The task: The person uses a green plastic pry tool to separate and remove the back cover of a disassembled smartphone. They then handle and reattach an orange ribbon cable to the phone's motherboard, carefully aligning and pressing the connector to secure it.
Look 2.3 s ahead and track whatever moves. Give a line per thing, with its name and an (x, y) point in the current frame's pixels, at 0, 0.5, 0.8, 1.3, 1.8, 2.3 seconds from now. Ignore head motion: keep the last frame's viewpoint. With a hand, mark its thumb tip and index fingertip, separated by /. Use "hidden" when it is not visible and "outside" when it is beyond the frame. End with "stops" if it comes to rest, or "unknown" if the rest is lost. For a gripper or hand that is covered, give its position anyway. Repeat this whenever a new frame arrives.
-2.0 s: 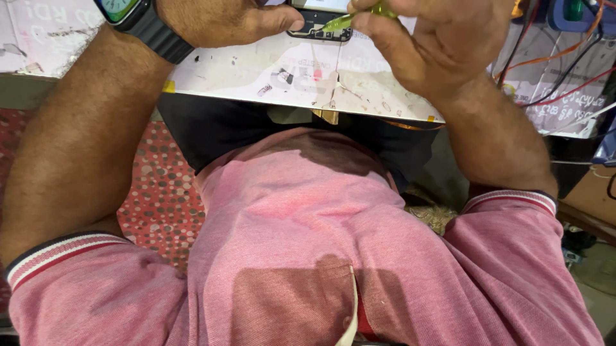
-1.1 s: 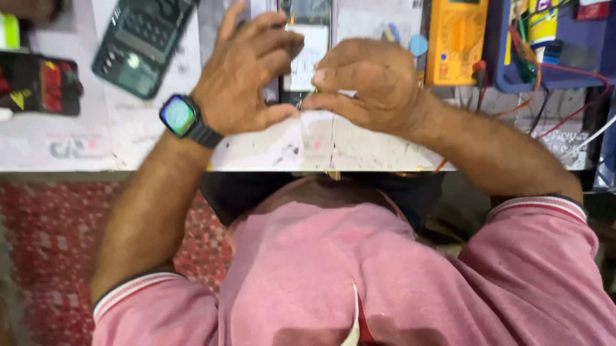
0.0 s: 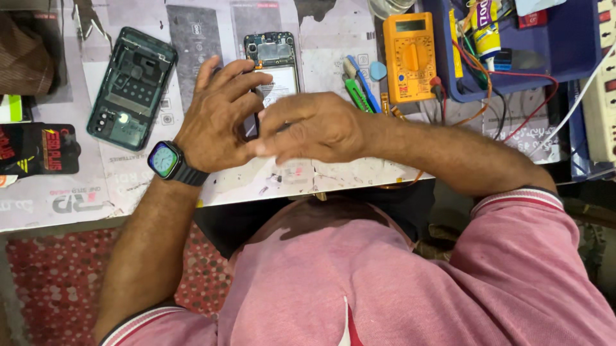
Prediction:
left hand: (277, 142)/(256, 113) (265, 142)/(255, 116) (260, 136)/(257, 118) (260, 132)/(259, 117) stops
right hand: (282, 162)/(266, 149) (280, 155)/(264, 148) (276, 155)/(265, 144) (276, 134)/(267, 119) (278, 139)/(267, 132) (282, 132)/(273, 126)

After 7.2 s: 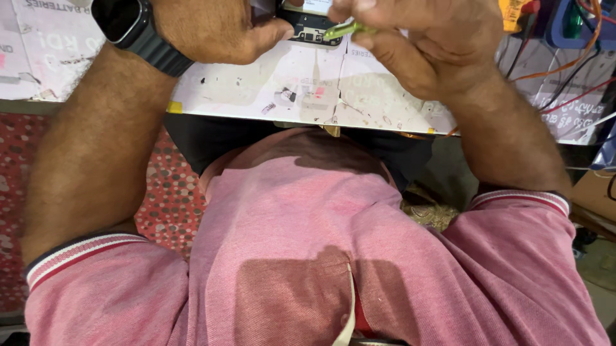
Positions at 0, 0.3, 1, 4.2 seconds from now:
yellow-green precision screwdriver: (346, 30) (332, 27) (345, 37) (344, 25)
right hand: (352, 44)/(359, 14) (352, 32)/(348, 25) (345, 49)/(351, 23) (361, 22)/(355, 10)

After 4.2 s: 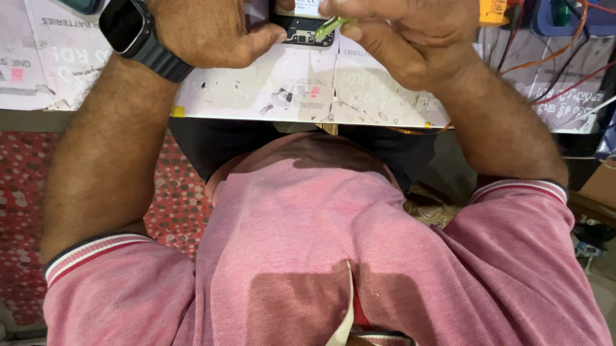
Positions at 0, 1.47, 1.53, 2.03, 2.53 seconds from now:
right hand: (350, 22)/(343, 11) (340, 34)/(347, 1) (338, 36)/outside (336, 30)/(337, 8) (338, 38)/(340, 7)

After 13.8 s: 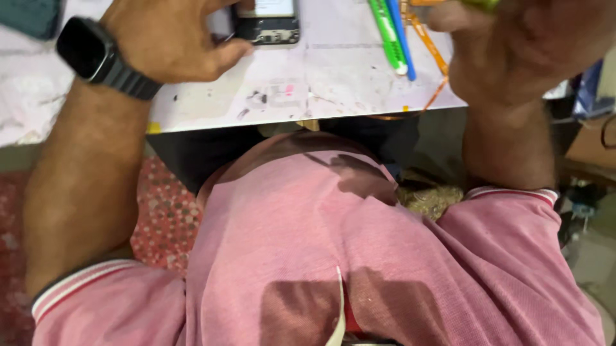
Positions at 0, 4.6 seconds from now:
yellow-green precision screwdriver: (479, 4) (407, 21)
green plastic pry tool: (387, 34) (261, 57)
black phone bottom speaker cover: (269, 32) (258, 7)
left hand: (248, 49)/(246, 11) (257, 37)/outside
right hand: outside (300, 9)/(287, 3)

